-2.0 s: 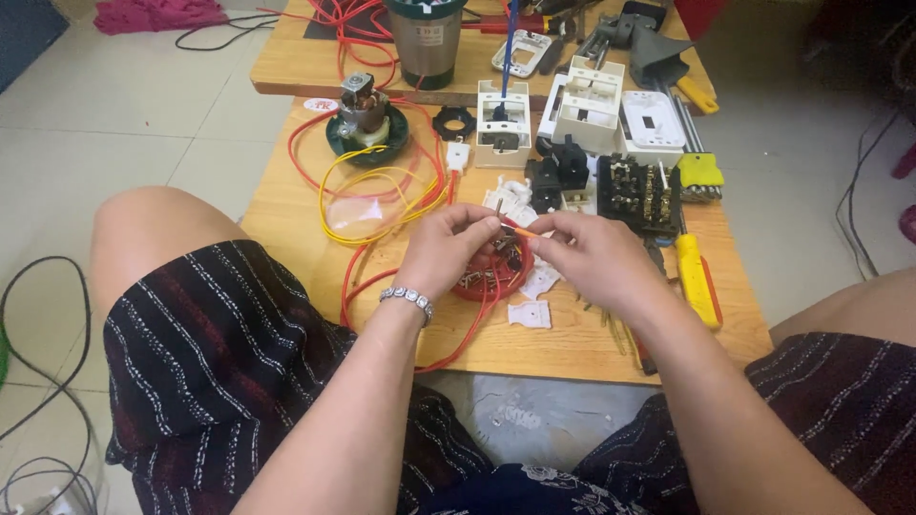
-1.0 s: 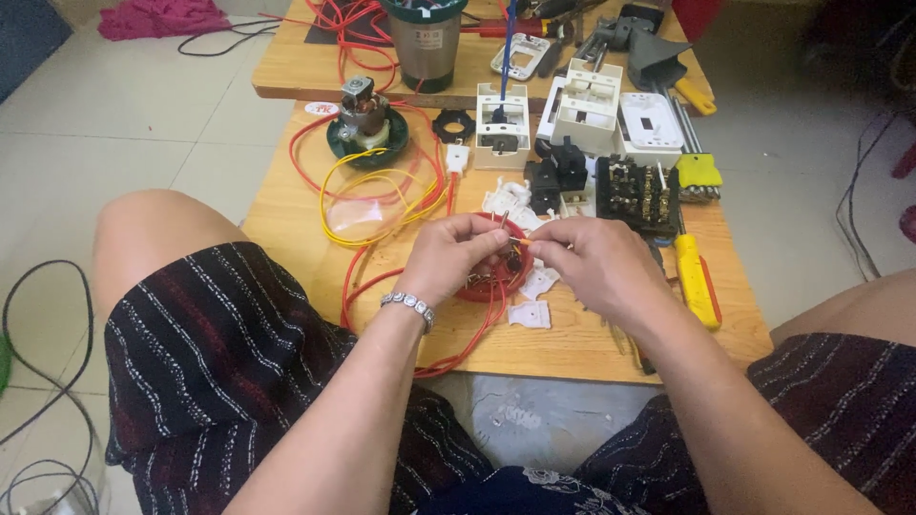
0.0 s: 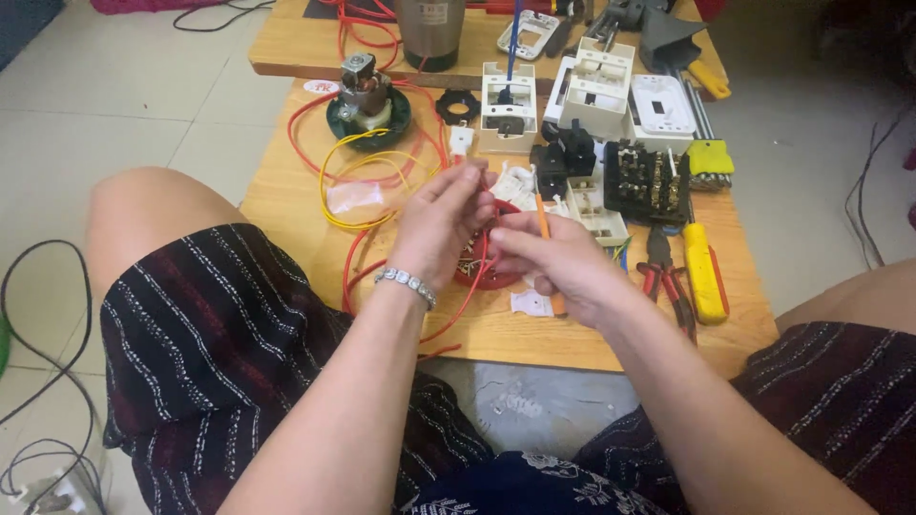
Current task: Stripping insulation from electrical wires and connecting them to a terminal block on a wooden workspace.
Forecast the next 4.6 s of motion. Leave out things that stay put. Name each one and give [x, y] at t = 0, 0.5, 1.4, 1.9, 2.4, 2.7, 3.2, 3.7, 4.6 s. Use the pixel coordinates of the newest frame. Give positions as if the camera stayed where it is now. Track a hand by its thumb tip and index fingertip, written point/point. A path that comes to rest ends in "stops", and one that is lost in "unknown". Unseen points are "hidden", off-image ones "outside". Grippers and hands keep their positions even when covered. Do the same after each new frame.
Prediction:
small orange screwdriver: [545, 237] [540, 234] [585, 221] [608, 220] [597, 221] [578, 240] [579, 238] [606, 214] [572, 222]
red two-core cable with metal pins: [471, 293] [481, 283] [551, 289] [554, 287] [564, 289] [573, 297] [564, 294] [546, 275] [536, 277]
white plastic plug casing half: hidden hidden hidden [542, 269] [542, 269] [542, 269] [543, 262] [535, 220] [500, 193]
left hand: [473, 170]/[479, 163] [462, 168]/[466, 157] [556, 291]/[545, 278] [512, 288]/[514, 272] [498, 275]/[506, 266] [523, 268]/[525, 263] [539, 270]/[528, 253] [533, 240]/[522, 223] [492, 201]/[484, 177]
right hand: [497, 236]/[501, 228] [484, 238]/[490, 216] [536, 214]/[543, 197] [565, 235]/[571, 224] [568, 249]/[570, 236] [568, 277]/[574, 277] [556, 270]/[567, 270] [562, 208]/[559, 198] [520, 222]/[529, 208]

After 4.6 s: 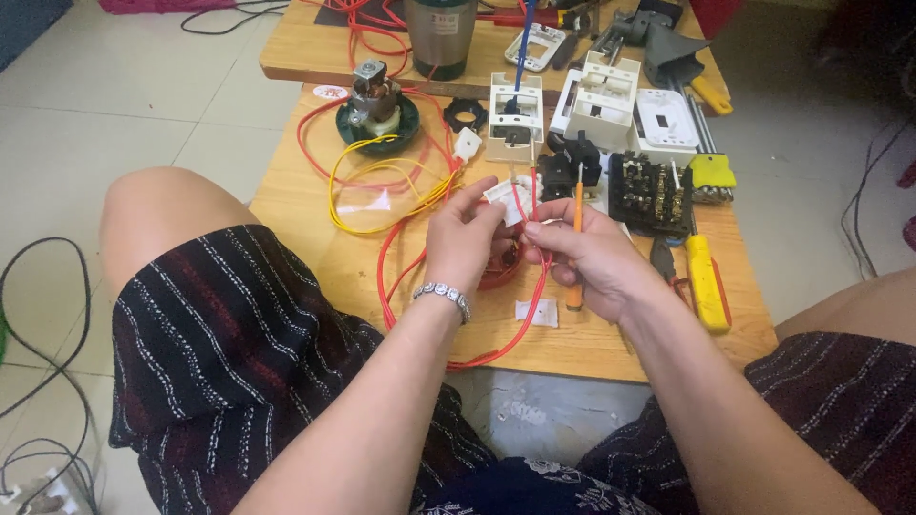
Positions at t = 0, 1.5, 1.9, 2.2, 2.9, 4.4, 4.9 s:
small orange screwdriver: [578, 229] [574, 232] [543, 242] [570, 234] [557, 238] [562, 236] [565, 232]
red two-core cable with metal pins: [541, 283] [518, 281] [481, 313] [524, 282] [529, 289] [523, 283] [530, 282]
white plastic plug casing half: [507, 199] [516, 194] [497, 197] [477, 178] [495, 178] [509, 184] [523, 188]
left hand: [499, 207]/[491, 183] [515, 201]/[514, 173] [515, 206]/[513, 173] [486, 195]/[485, 154] [480, 182]/[483, 156] [498, 175]/[493, 158] [511, 186]/[512, 169]
right hand: [527, 228]/[535, 215] [530, 228]/[538, 218] [497, 252]/[504, 223] [525, 228]/[528, 214] [508, 237]/[514, 219] [511, 237]/[518, 215] [520, 213]/[530, 204]

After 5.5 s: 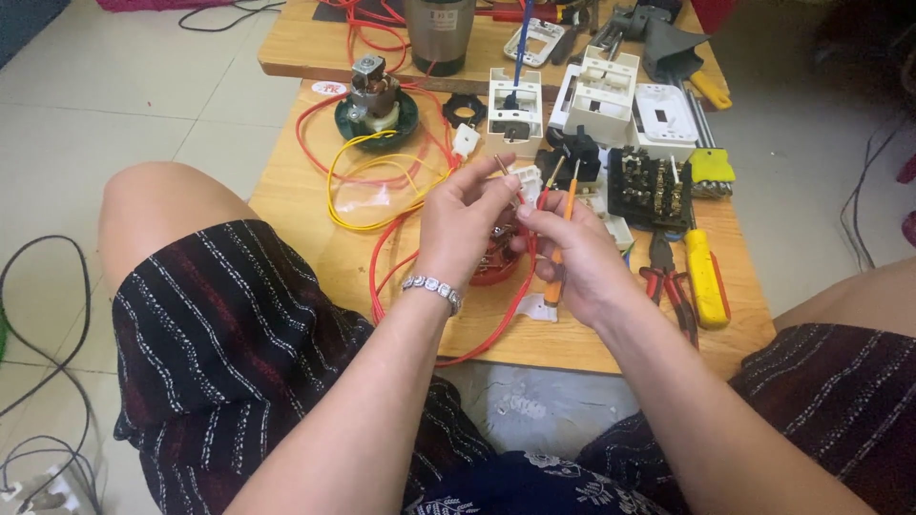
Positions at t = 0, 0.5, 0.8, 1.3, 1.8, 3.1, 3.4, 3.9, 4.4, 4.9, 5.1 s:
white plastic plug casing half: [525, 185] [521, 181] [527, 175] [523, 177] [527, 175] [505, 176] [523, 183] stops
left hand: [512, 185]/[508, 159] [510, 178]/[500, 155] [514, 171]/[506, 148] [507, 171]/[502, 154] [512, 170]/[508, 152] [490, 172]/[483, 167] [513, 183]/[508, 172] [517, 186]/[513, 168] [526, 189]/[518, 162] stops
right hand: [519, 209]/[528, 204] [519, 208]/[525, 197] [524, 204]/[531, 200] [515, 210]/[523, 195] [525, 207]/[541, 190] [518, 209]/[518, 196] [523, 197]/[532, 194] [528, 197]/[530, 203] stops

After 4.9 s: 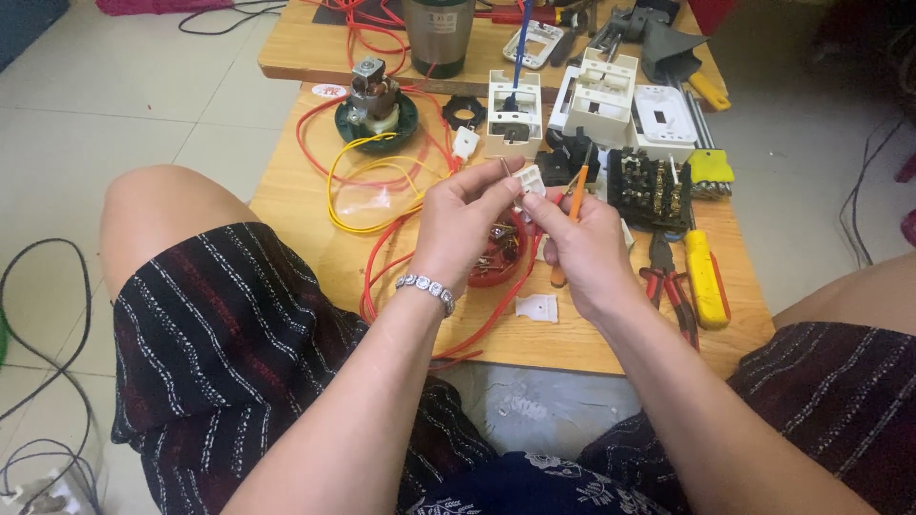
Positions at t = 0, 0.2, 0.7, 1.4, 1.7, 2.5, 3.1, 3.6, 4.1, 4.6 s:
small orange screwdriver: [574, 215] [575, 214] [573, 216] [586, 217] [584, 216] [558, 230] [583, 222] [584, 216] [574, 216] [555, 228]
red two-core cable with metal pins: [527, 270] [527, 270] [524, 272] [513, 273] [513, 271] [500, 276] [500, 277] [549, 278] [537, 277] [510, 276]
white plastic plug casing half: [528, 182] [529, 181] [523, 185] [503, 175] [505, 179] [477, 168] [453, 165] [478, 166] [476, 163] [494, 168]
left hand: [516, 187]/[515, 163] [519, 186]/[517, 162] [526, 192]/[520, 169] [508, 185]/[503, 162] [512, 187]/[507, 163] [477, 170]/[468, 156] [448, 164]/[439, 153] [478, 171]/[469, 149] [473, 168]/[466, 148] [496, 174]/[487, 150]
right hand: [529, 199]/[531, 204] [529, 198]/[531, 203] [525, 204]/[527, 205] [535, 201]/[549, 196] [531, 200]/[546, 198] [502, 225]/[521, 221] [541, 196]/[535, 187] [547, 200]/[531, 191] [540, 207]/[524, 197] [521, 216]/[504, 212]

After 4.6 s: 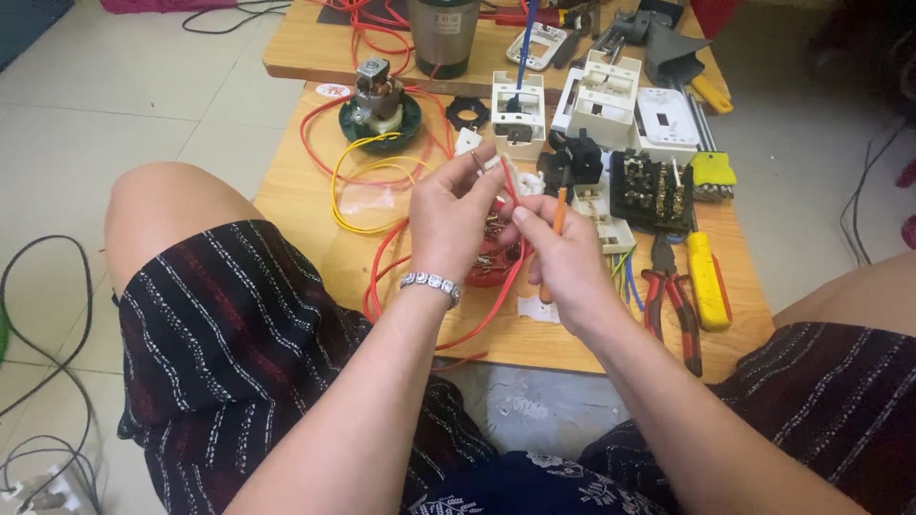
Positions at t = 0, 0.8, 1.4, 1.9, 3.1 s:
left hand: [499, 175]/[490, 151] [499, 180]/[493, 156] [513, 178]/[500, 164] [511, 179]/[497, 172] [502, 171]/[487, 167]

